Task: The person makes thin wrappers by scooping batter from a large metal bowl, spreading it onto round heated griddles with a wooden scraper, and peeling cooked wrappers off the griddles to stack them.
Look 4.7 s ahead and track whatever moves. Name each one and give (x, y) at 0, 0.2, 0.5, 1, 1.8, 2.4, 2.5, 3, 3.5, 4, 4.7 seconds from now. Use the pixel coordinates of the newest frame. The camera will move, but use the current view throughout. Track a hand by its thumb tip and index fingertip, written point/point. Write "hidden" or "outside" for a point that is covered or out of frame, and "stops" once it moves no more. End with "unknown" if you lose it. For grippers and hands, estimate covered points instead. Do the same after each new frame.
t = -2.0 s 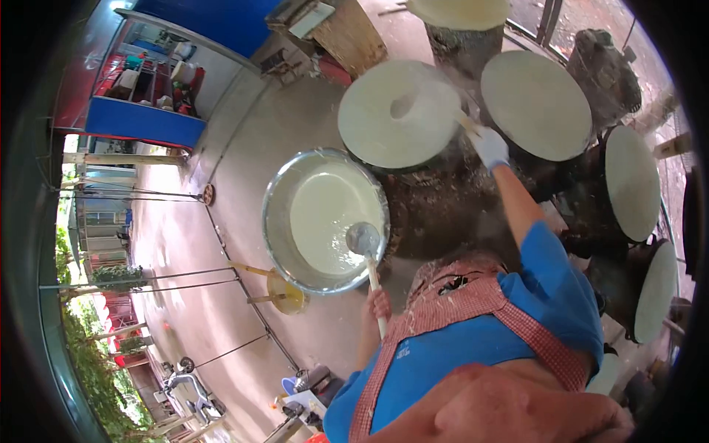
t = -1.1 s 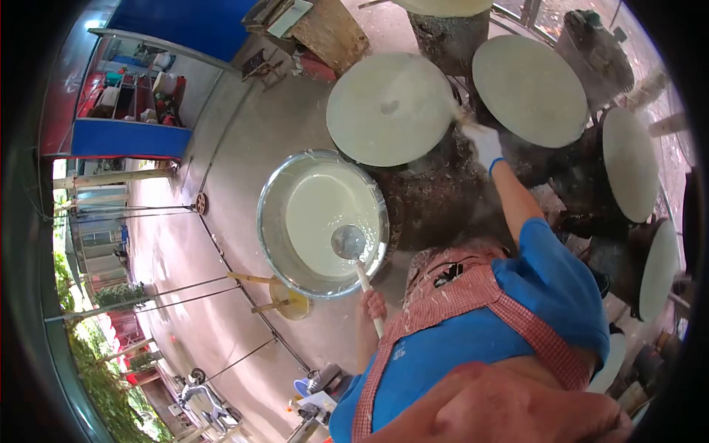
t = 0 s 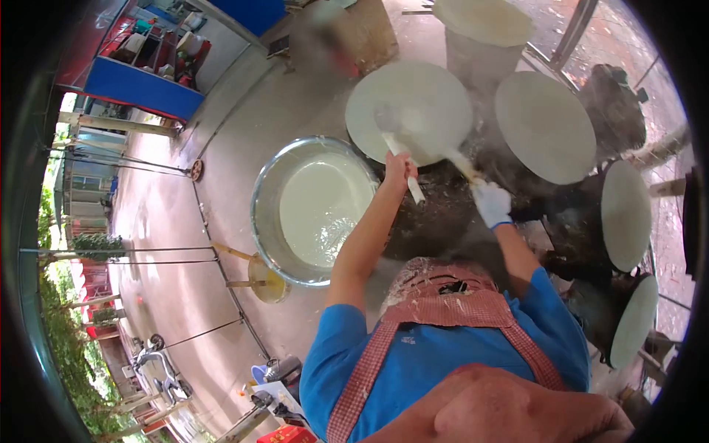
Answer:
metal ladle with pale handle: (395, 150) (375, 172) (379, 188) (390, 158) (414, 76) (442, 180) (470, 221) (542, 354) (545, 358) (543, 325) (554, 364)
long wooden scraper: (460, 162) (437, 159) (434, 158) (485, 136) (479, 99) (532, 173) (566, 224) outside (534, 388) (564, 384) outside
thin round cooked wrapper: (579, 397) (579, 397) (579, 397) (579, 397) (579, 397) (579, 397) (579, 397) (579, 397) (579, 397) (579, 397) outside
left hand: (405, 153)/(397, 155) (386, 179)/(386, 191) (376, 192)/(382, 192) (392, 155)/(390, 164) (413, 77)/(406, 83) (427, 189)/(435, 195) (456, 223)/(458, 231) (539, 346)/(536, 358) (541, 352)/(539, 361) (537, 319)/(537, 329) (552, 361)/(551, 368)
right hand: (476, 184)/(482, 179) (468, 202)/(471, 198) (468, 204)/(471, 203) (502, 174)/(507, 167) (496, 140)/(505, 137) (526, 226)/(528, 220) (544, 276)/(547, 270) (462, 442)/outside (493, 414)/(501, 421) (538, 431)/(540, 431) outside

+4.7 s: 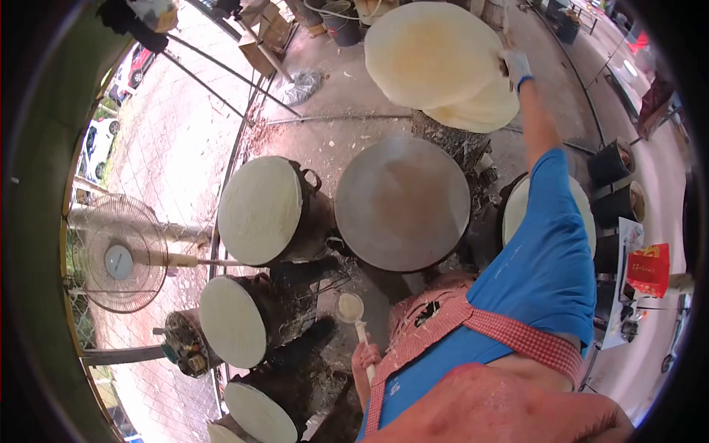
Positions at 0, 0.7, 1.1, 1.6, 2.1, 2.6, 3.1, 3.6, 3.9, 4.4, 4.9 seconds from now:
metal ladle with pale handle: (361, 332) (361, 319) (357, 346) (356, 348) (368, 331) (356, 343) (334, 363) (341, 417) outside outside outside
long wooden scraper: (506, 28) (522, 132) (478, 213) (625, 169) (562, 155) (488, 146) (416, 145) (247, 418) outside outside outside
thin round cooked wrapper: (434, 55) (472, 103) (472, 103) (472, 103) (472, 103) hidden hidden hidden hidden hidden hidden
thin round cooked wrapper: (518, 210) (518, 210) (518, 210) (608, 222) (532, 91) (461, 87) (462, 94) stops
left hand: (361, 340)/(366, 333) (358, 338)/(367, 332) (348, 357)/(359, 355) (351, 357)/(360, 353) (366, 341)/(371, 334) (360, 351)/(362, 343) (337, 365)/(338, 360) (358, 421)/(362, 420) outside/(391, 438) outside outside
right hand: (496, 53)/(499, 60) (537, 136)/(542, 143) (503, 259)/(514, 253) (634, 205)/(640, 194) (555, 36)/(554, 38) (508, 104)/(508, 110) (419, 157)/(428, 158) (262, 357)/(255, 346) (253, 423)/(245, 411) outside outside

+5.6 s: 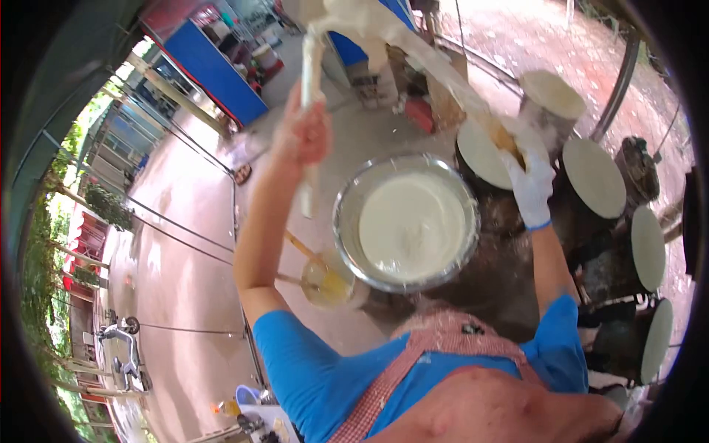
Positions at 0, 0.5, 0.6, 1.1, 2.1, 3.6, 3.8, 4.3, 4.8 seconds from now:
metal ladle with pale handle: (312, 83) (479, 157) (530, 196) (610, 402) (628, 399) (621, 350) (615, 345) (607, 335) (598, 328)
long wooden scraper: (443, 73) (540, 222) (561, 244) outside (601, 442) outside (599, 439) (594, 434) (589, 431)
left hand: (327, 111)/(325, 95) (464, 178)/(453, 194) (515, 203)/(513, 216) (608, 395)/(604, 403) (623, 394)/(632, 397) (611, 356)/(621, 346) (608, 351)/(615, 339) (602, 342)/(605, 329) (594, 335)/(595, 325)
right hand: (500, 161)/(510, 147) (546, 281)/(546, 278) (555, 308)/(554, 305) outside outside outside outside outside outside

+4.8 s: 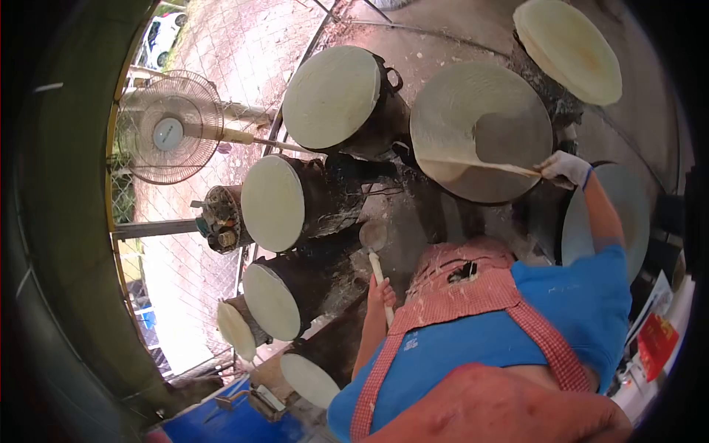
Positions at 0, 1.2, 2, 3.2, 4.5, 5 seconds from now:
metal ladle with pale handle: (377, 268) (321, 291) (360, 288) (361, 277) (438, 177) (340, 251)
long wooden scraper: (484, 165) (493, 222) (510, 191) (546, 156) (485, 201) (365, 199)
left hand: (386, 279)/(377, 268) (321, 317)/(328, 296) (355, 303)/(349, 311) (359, 288)/(352, 300) (448, 189)/(446, 183) (340, 254)/(346, 258)
right hand: (546, 175)/(539, 173) (484, 274)/(491, 267) (505, 235)/(511, 227) (537, 207)/(534, 201) (493, 238)/(500, 230) (416, 240)/(420, 222)

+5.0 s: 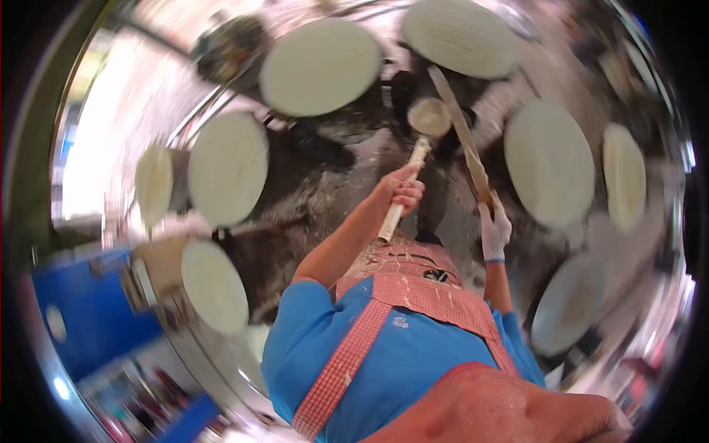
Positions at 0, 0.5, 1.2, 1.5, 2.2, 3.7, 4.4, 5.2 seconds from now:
metal ladle with pale handle: (417, 161) (314, 269) (302, 361) (304, 381) (278, 421) (565, 336) (614, 304) (539, 282)
long wooden scraper: (462, 135) (313, 137) (258, 279) (267, 343) (284, 381) (552, 374) (574, 341) (580, 354)
left hand: (413, 164)/(416, 172) (321, 277)/(322, 270) (313, 364)/(306, 359) (317, 384)/(311, 380) (280, 420)/(286, 423) (558, 336)/(549, 341) (596, 309)/(614, 303) (520, 290)/(540, 277)
right hand: (483, 205)/(495, 194) (367, 157)/(374, 148) (287, 254)/(283, 242) (268, 326)/(264, 316) (308, 377)/(302, 367) (521, 404)/(522, 403) (545, 360)/(547, 359) (553, 361)/(553, 357)

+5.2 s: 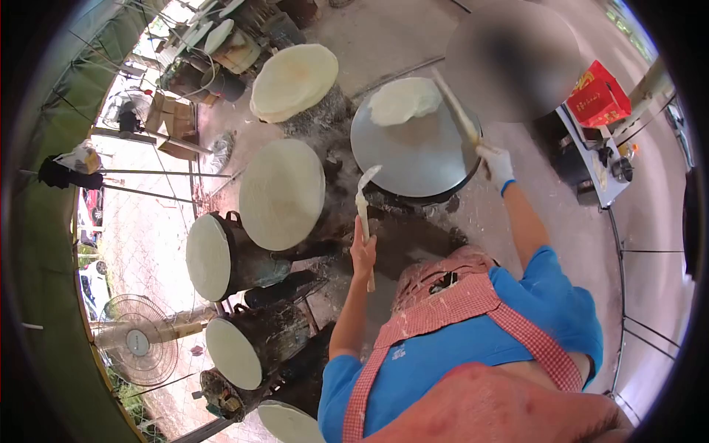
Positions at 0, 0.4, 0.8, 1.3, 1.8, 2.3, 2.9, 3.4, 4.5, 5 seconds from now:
metal ladle with pale handle: (363, 216) (366, 217) (370, 246) (379, 265) (387, 292) (395, 306) (373, 316) (360, 340) (387, 314) (402, 295)
long wooden scraper: (456, 107) (451, 119) (431, 123) (416, 141) (413, 140) (440, 135) (504, 160) (467, 191) (477, 154) (449, 99)
left hand: (372, 239)/(357, 217) (379, 240)/(360, 220) (390, 262)/(366, 250) (400, 276)/(379, 270) (403, 297)/(390, 293) (409, 308)/(398, 307) (383, 326)/(379, 323) (374, 365)/(366, 339) (389, 330)/(394, 325) (406, 310)/(405, 319)
right hand: (469, 153)/(468, 150) (480, 135)/(476, 135) (459, 129)/(454, 130) (465, 139)/(459, 142) (460, 129)/(455, 131) (482, 118)/(476, 121) (548, 202)/(542, 197) (487, 238)/(487, 229) (498, 194)/(498, 189) (480, 131)/(479, 123)

